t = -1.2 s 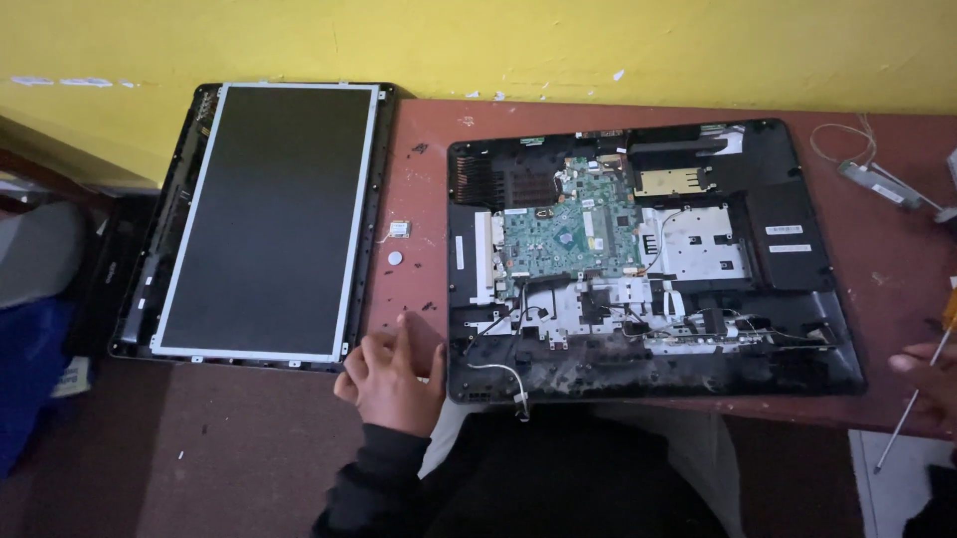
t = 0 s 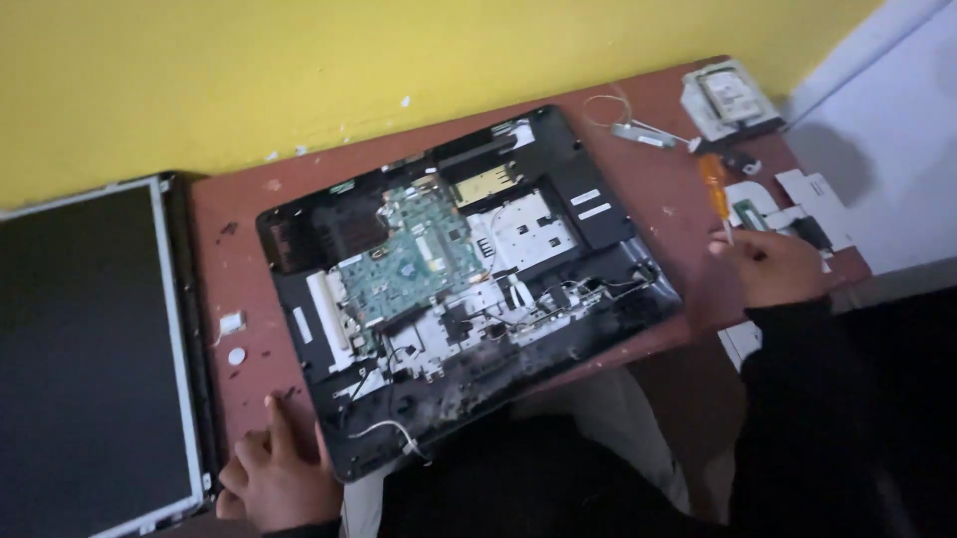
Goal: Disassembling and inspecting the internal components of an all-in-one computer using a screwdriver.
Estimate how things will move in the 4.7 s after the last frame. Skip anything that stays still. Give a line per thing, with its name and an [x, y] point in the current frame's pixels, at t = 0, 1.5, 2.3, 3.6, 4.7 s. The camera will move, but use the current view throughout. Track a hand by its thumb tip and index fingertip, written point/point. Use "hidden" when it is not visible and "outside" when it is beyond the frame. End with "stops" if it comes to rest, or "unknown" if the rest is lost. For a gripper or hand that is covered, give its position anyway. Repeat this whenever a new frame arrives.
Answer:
orange-handled screwdriver: [728, 233] [640, 243] stops
black internal cable: [383, 344] [383, 344] [381, 346] [370, 363] [367, 377]
left hand: [321, 424]/[268, 400] [346, 430]/[326, 390] [337, 427]/[325, 386] [336, 432]/[325, 395] [335, 435]/[325, 397]
right hand: [712, 242]/[715, 233] [433, 318]/[425, 309] [399, 326]/[397, 326] [398, 334]/[366, 333] [381, 325]/[334, 258]

